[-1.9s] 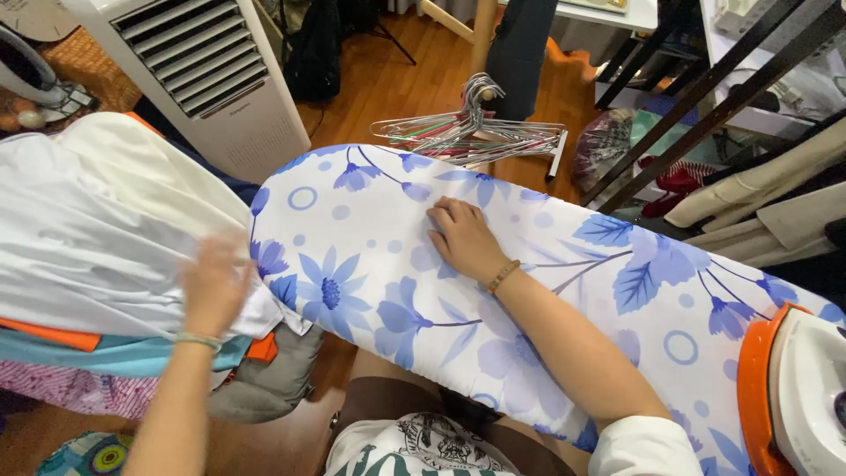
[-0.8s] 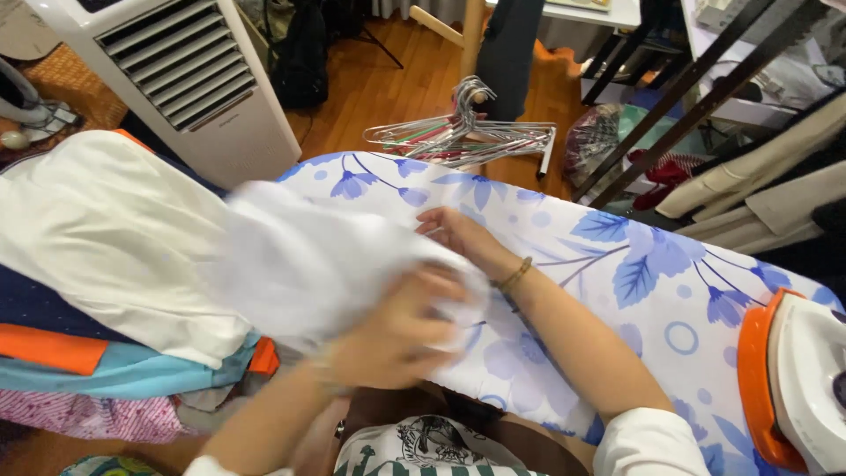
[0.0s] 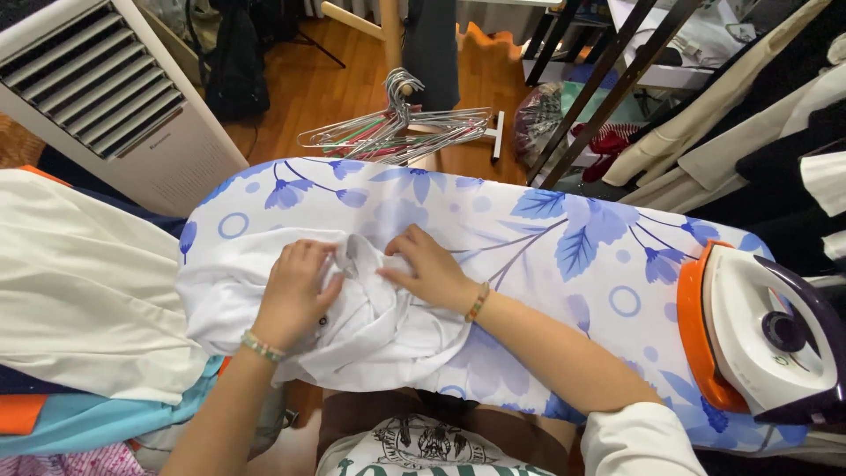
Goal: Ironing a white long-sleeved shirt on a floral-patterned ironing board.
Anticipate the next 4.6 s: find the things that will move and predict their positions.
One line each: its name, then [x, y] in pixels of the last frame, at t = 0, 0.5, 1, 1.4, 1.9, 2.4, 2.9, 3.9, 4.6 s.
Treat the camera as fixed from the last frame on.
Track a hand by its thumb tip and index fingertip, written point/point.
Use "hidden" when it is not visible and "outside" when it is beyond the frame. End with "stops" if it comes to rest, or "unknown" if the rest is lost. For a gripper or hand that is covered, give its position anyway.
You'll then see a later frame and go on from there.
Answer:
white long-sleeved shirt: [350, 317] [341, 288] [379, 289] [381, 298] [393, 270] [384, 260] [389, 258] [365, 233] [323, 240]
left hand: [341, 279]/[329, 242] [274, 170]/[277, 158] [346, 195]/[325, 176] [419, 234]/[414, 230] [375, 119]/[405, 120] [362, 126]/[396, 125] [352, 134]/[389, 128] [256, 141]/[263, 130] [382, 233]/[385, 209]
right hand: [382, 277]/[389, 260] [410, 267]/[404, 247] [451, 208]/[451, 209] [467, 199]/[476, 190] [459, 238]/[466, 238] [396, 323]/[376, 312] [410, 286]/[395, 288] [573, 231]/[578, 235] [594, 199]/[596, 198]

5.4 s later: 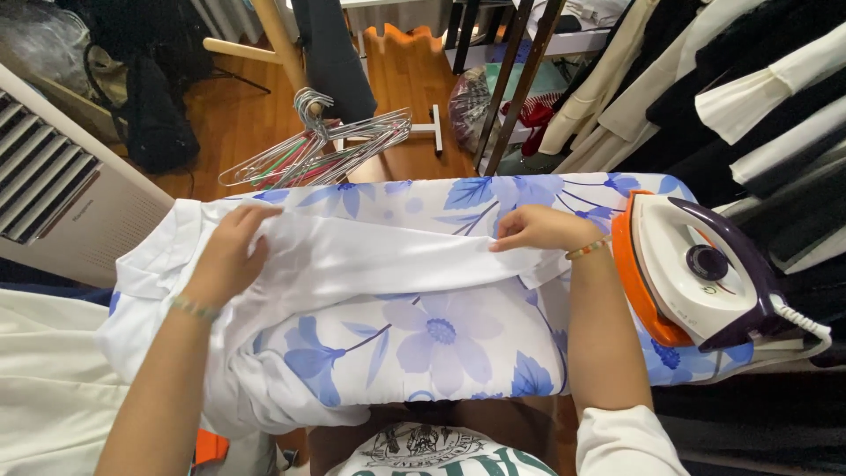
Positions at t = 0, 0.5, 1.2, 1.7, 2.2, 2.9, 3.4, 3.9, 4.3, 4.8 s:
white long-sleeved shirt: [258, 297] [240, 280] [233, 278] [234, 279] [230, 282] [225, 280] [251, 294] [261, 273] [239, 271] [257, 263]
left hand: [271, 241]/[284, 215] [228, 214]/[220, 220] [200, 212]/[197, 217] [207, 223]/[209, 214] [204, 216]/[202, 214] [141, 204]/[137, 211] [178, 225]/[171, 232] [242, 206]/[232, 208] [320, 202]/[309, 168] [415, 237]/[410, 202]
right hand: [494, 249]/[502, 247] [505, 220]/[511, 226] [500, 283]/[485, 256] [501, 273]/[498, 258] [505, 256]/[501, 249] [616, 209]/[617, 215] [604, 226]/[604, 230] [556, 188]/[561, 188] [551, 186]/[561, 168] [445, 223]/[443, 191]

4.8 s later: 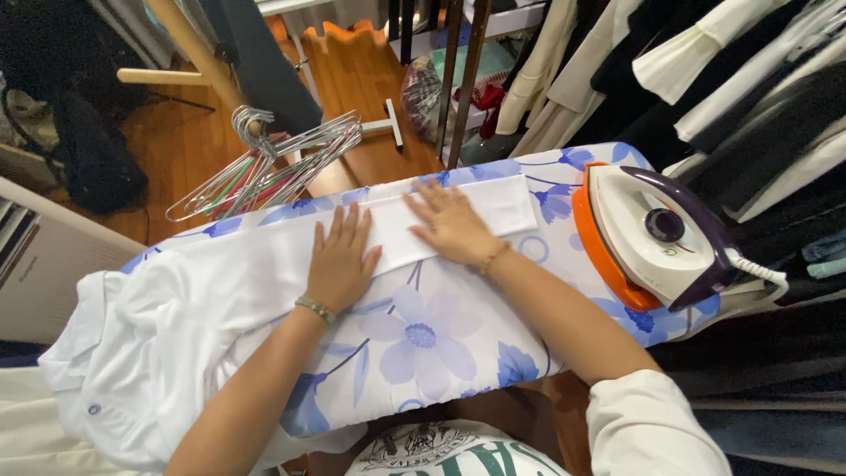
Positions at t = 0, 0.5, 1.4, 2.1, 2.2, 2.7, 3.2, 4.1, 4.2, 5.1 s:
white long-sleeved shirt: [218, 304] [162, 328] [211, 319] stops
white and purple iron: [657, 234] [657, 234] [657, 234] [383, 231] [345, 249] [410, 248] [517, 235] [596, 242] [586, 231] [469, 240]
left hand: [381, 248]/[371, 212] [262, 258]/[240, 228] [228, 268]/[208, 237] [230, 267]/[211, 239] [230, 268]/[210, 239] [227, 267]/[209, 239] [226, 268]/[208, 238] [363, 295]/[371, 254] [388, 294]/[394, 252] [371, 308]/[368, 269]
right hand: [409, 228]/[402, 195] [457, 202]/[462, 173] [682, 196]/[715, 217] [397, 205]/[352, 177] [349, 230]/[303, 207] [418, 228]/[386, 203] [545, 219]/[511, 177] [619, 231]/[615, 184] [605, 218]/[598, 176] [480, 220]/[456, 192]

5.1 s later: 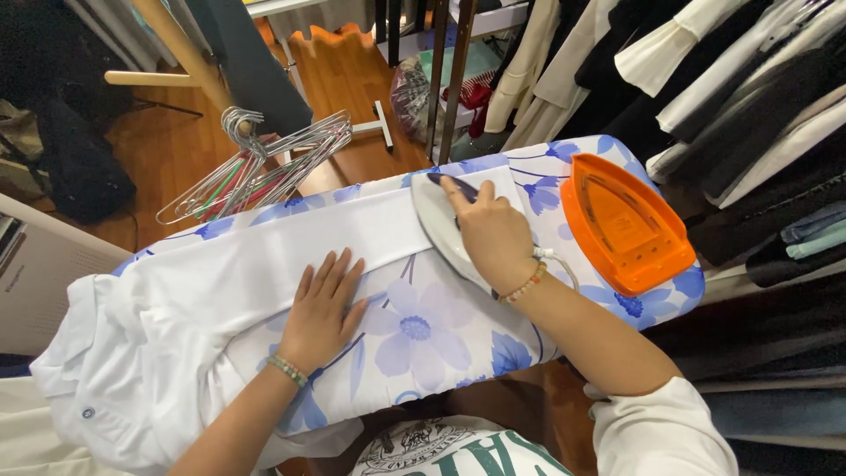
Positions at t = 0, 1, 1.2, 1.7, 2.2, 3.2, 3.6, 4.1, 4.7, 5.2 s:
white long-sleeved shirt: [205, 311] [193, 336] [188, 346] [180, 357] [178, 357] [169, 357] [154, 354] [158, 353] [139, 363] [128, 369]
white and purple iron: [463, 231] [367, 249] [274, 290] [236, 282] [208, 278] [307, 312] [285, 286] [294, 274] [264, 301] [230, 274]
left hand: [367, 301]/[363, 263] [155, 298]/[143, 278] [150, 296]/[140, 275] [135, 302]/[115, 285] [127, 307]/[106, 302] [124, 307]/[108, 300] [144, 296]/[145, 268] [178, 293]/[176, 269] [118, 299]/[113, 273] [114, 301]/[98, 273]
right hand: [472, 212]/[448, 184] [367, 232]/[324, 206] [267, 272]/[221, 266] [215, 263]/[174, 272] [187, 257]/[138, 260] [304, 306]/[255, 315] [281, 277]/[226, 273] [286, 257]/[245, 240] [257, 296]/[197, 296] [209, 244]/[170, 236]

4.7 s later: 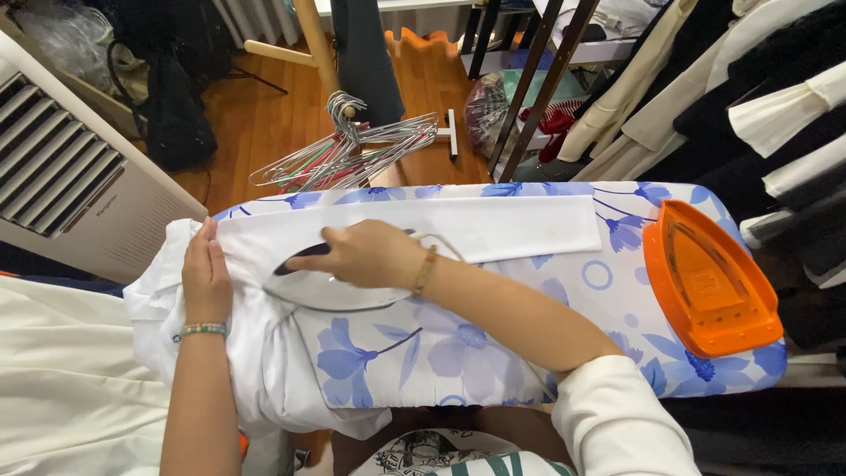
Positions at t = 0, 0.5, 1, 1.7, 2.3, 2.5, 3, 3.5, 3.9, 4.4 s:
white long-sleeved shirt: [254, 304] [253, 307] [302, 276] [302, 276] [302, 276] [302, 276] [302, 276] [306, 273] [302, 268] [353, 265]
white and purple iron: [341, 275] [308, 243] [448, 242] [624, 267] [744, 301] [731, 285] [739, 278] stops
left hand: [211, 243]/[211, 219] [208, 244]/[201, 217] [275, 261]/[284, 234] [271, 261]/[278, 234] [324, 269]/[318, 229] [362, 257]/[359, 218] [369, 237]/[363, 199] [252, 233]/[238, 212] [216, 213]/[213, 219] [184, 218]/[182, 219]
right hand: [338, 268]/[288, 256] [298, 211]/[267, 197] [449, 222]/[424, 194] [634, 236]/[627, 206] [765, 273]/[760, 237] [751, 257]/[746, 223] [596, 229]/[593, 215] [574, 196]/[550, 196] [555, 188]/[562, 194] [594, 185]/[592, 178]

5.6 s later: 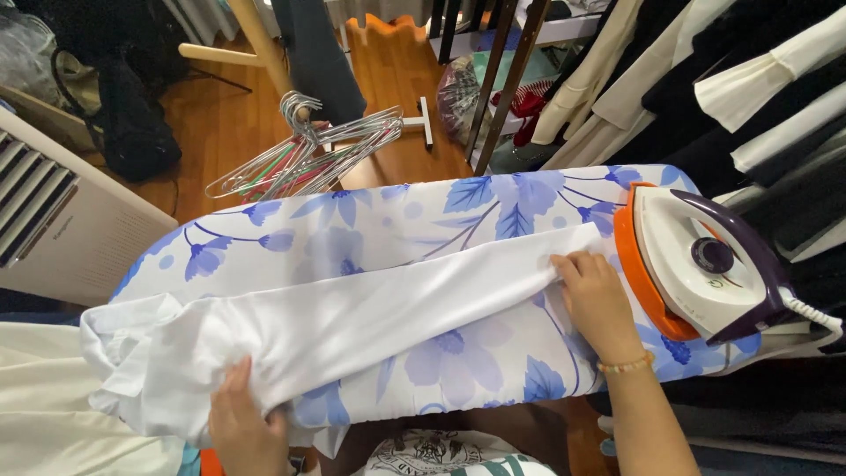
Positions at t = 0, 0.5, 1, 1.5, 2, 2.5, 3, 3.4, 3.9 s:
white long-sleeved shirt: [251, 346] [170, 461] [285, 456] [262, 307] [259, 310] [240, 298] [242, 312] [244, 316] [252, 308]
right hand: [567, 282]/[556, 260] [611, 279]/[597, 301] [681, 301]/[658, 291] [550, 202]/[546, 204] [535, 193]/[525, 174] [259, 340]/[256, 322] [314, 347]/[294, 334] [470, 197]/[495, 186] [533, 191]/[548, 199]

